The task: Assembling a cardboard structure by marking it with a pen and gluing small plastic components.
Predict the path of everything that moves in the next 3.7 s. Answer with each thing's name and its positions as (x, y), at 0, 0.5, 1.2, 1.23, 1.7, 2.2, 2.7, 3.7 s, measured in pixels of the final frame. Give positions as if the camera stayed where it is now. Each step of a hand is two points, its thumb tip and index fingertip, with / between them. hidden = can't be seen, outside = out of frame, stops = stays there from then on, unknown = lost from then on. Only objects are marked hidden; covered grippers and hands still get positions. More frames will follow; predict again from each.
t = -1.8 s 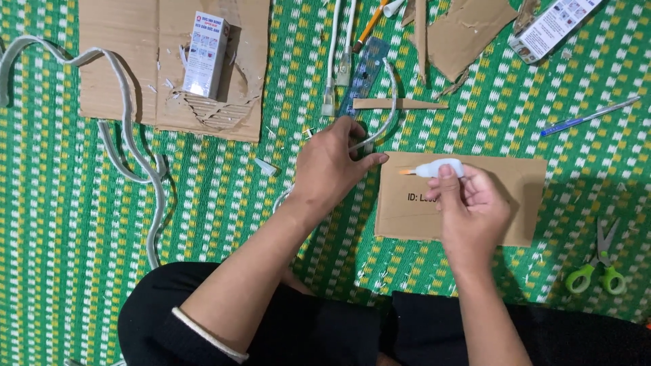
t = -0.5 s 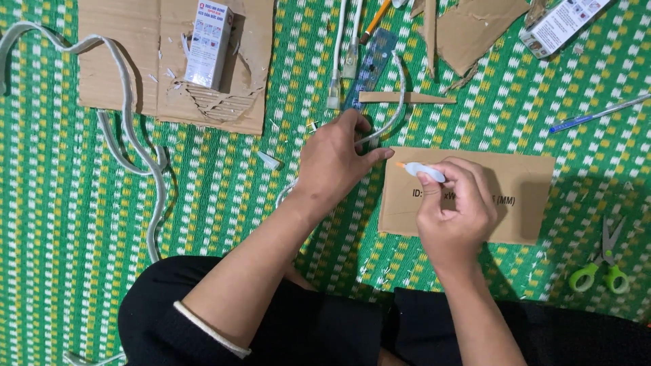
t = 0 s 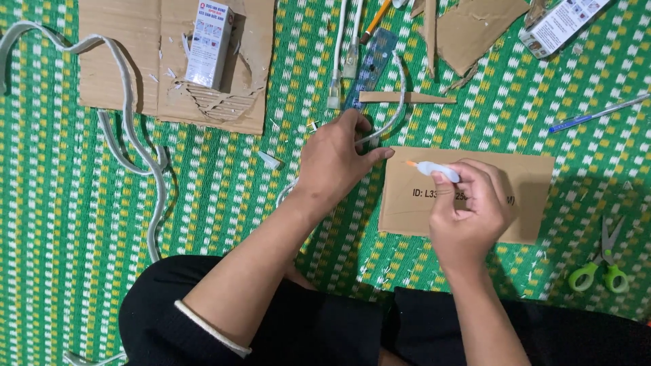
small white glue bottle: (442, 173) (476, 176) (478, 210) (477, 211) (455, 249) (470, 268) (496, 306) outside
white pointed glue nozzle: (424, 168) (451, 171) (470, 206) (468, 207) (470, 231) (472, 263) (490, 301) outside
small orange glue cap: (411, 163) (432, 166) (466, 203) (464, 204) (471, 239) (395, 166) (386, 172) (370, 183)
wavy gray-white LED strip: (370, 137) (370, 126) (331, 139) stops
left hand: (386, 154)/(365, 133) (378, 138)/(359, 117) (437, 197)/(444, 149) (442, 212)/(453, 159) (473, 252)/(483, 244) (395, 176)/(397, 165) (359, 167)/(356, 164) outside
right hand: (443, 170)/(450, 169) (481, 179)/(492, 166) (493, 217)/(481, 192) (491, 218)/(481, 194) (466, 244)/(442, 221) (476, 280)/(468, 254) (489, 320)/(502, 296) outside/(495, 348)

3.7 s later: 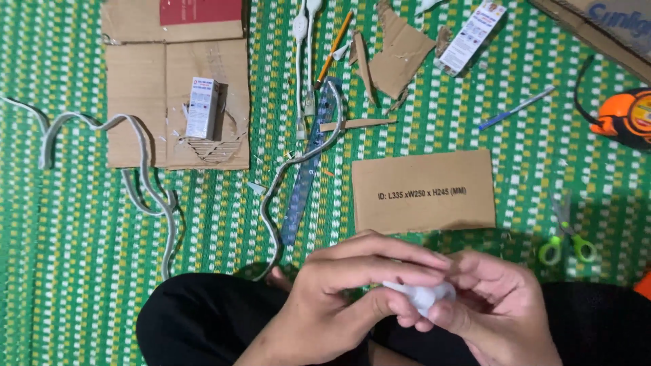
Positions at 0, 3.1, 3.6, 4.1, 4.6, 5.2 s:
small white glue bottle: (439, 296) (421, 324) outside outside outside outside
white pointed glue nozzle: (415, 295) outside outside outside outside outside
left hand: (413, 297)/(436, 281) outside outside outside outside outside
right hand: (433, 311)/(431, 283) (437, 319)/(408, 302) outside outside outside outside

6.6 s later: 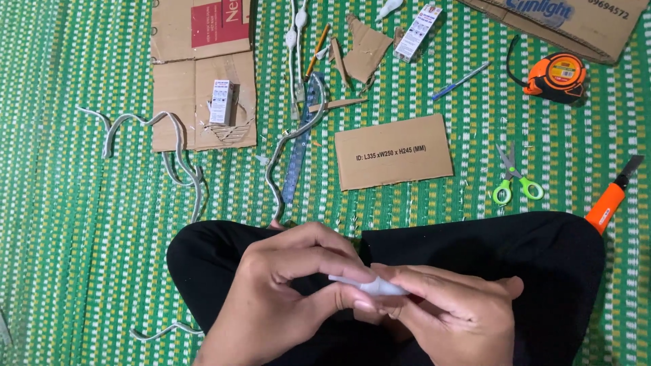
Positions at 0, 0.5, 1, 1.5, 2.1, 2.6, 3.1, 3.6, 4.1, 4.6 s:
small white glue bottle: (393, 288) (386, 287) (380, 282) (370, 275) (364, 292) (352, 260) (323, 198) (307, 163) (311, 167) (313, 167)
white pointed glue nozzle: (367, 286) (365, 277) (367, 264) (347, 246) (355, 275) (338, 256) (318, 213) (305, 186) (296, 168) (301, 167)
white printed glue box: (417, 32) (417, 32) (417, 32) (417, 32) (417, 32) (417, 32) (417, 32) (425, 25) (430, 52) (440, 145)
left hand: (367, 298)/(370, 277) (378, 307)/(371, 245) (370, 290)/(363, 231) (349, 268)/(348, 219) (352, 289)/(343, 240) (332, 265)/(335, 241) (306, 225)/(305, 202) (314, 166)/(301, 155) (318, 177)/(303, 153) (317, 179)/(293, 156)
right hand: (385, 304)/(386, 270) (383, 306)/(376, 274) (378, 303)/(365, 286) (400, 284)/(365, 266) (380, 287)/(361, 278) unknown

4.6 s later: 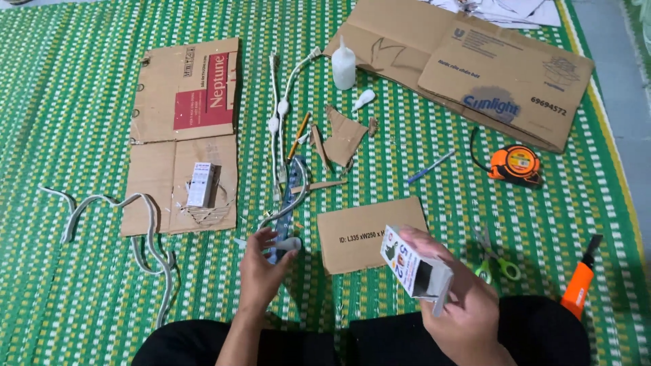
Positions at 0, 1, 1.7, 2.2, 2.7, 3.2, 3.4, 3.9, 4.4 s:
small white glue bottle: (291, 244) (294, 241) (299, 243) (299, 243) (299, 243) (299, 243) (297, 238) (345, 228) (392, 219)
white pointed glue nozzle: (279, 245) (280, 245) (283, 247) (285, 248) (285, 248) (285, 248) (285, 244) (334, 237) (381, 226)
white printed glue box: (413, 267) (425, 297) (438, 312) (458, 356) (429, 250) (455, 121) (455, 133) stops
left hand: (295, 257)/(271, 233) (295, 255)/(274, 233) (359, 324)/(334, 290) outside (313, 299)/(290, 284) (280, 264)/(271, 245) (294, 254)/(288, 239) (338, 245)/(336, 229) (342, 278)/(342, 266)
right hand: (403, 283)/(417, 244) (414, 306)/(423, 265) (415, 320)/(429, 272) outside/(440, 299) (427, 287)/(446, 239) (402, 185)/(411, 168) (357, 240)/(355, 233) (352, 237)/(354, 234) (397, 222)/(400, 221)

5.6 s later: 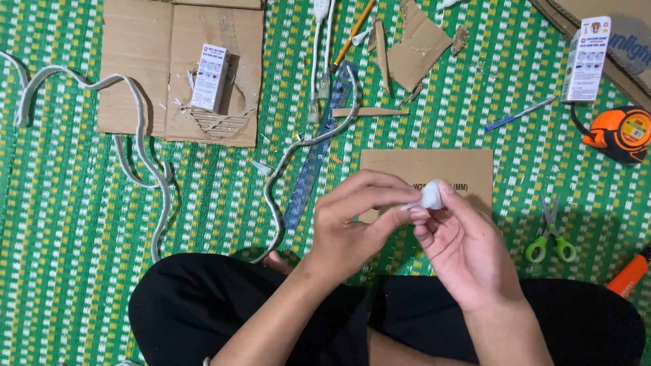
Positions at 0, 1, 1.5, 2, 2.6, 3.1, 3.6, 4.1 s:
small white glue bottle: (434, 194) (448, 213) (430, 219) (419, 213) (421, 215) (458, 234) (456, 236) (445, 237)
white pointed glue nozzle: (418, 204) (415, 216) (424, 234) (433, 253) (425, 250) (424, 236) (421, 232) (410, 232)
left hand: (416, 214)/(416, 197) (406, 227)/(384, 223) (423, 241)/(420, 227) (430, 250)/(434, 240) (426, 248)/(425, 238) (414, 240)/(410, 233) (400, 223)/(405, 212) (386, 228)/(390, 228)
right hand: (449, 190)/(438, 197) (457, 214)/(436, 206) (441, 227)/(426, 211) (437, 230)/(419, 216) (438, 229)/(419, 215) (464, 233)/(446, 227) (459, 237)/(447, 234) (442, 244)/(437, 238)

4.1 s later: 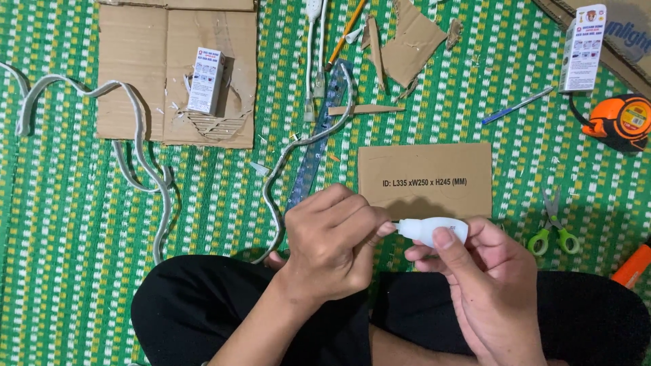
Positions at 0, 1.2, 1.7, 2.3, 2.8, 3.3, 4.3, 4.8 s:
small white glue bottle: (444, 232) (436, 249) (437, 251) (432, 253) (437, 256) (422, 249) (436, 266) (430, 272)
white pointed glue nozzle: (407, 228) (437, 247) (446, 254) (440, 257) (434, 257) (397, 242) (387, 237) (383, 245)
left hand: (381, 224)/(385, 224) (433, 266)/(445, 246) (451, 273)/(459, 227) (451, 278)/(445, 251) (444, 278)/(463, 241) (431, 271)/(388, 236) (385, 234)/(370, 214) (364, 248)/(365, 220)
right hand: (442, 239)/(436, 233) (426, 270)/(418, 246) (436, 266)/(442, 246) (434, 269)/(445, 252) (432, 263)/(447, 247) (417, 262)/(431, 240) (426, 265)/(435, 255) (419, 271)/(432, 255)

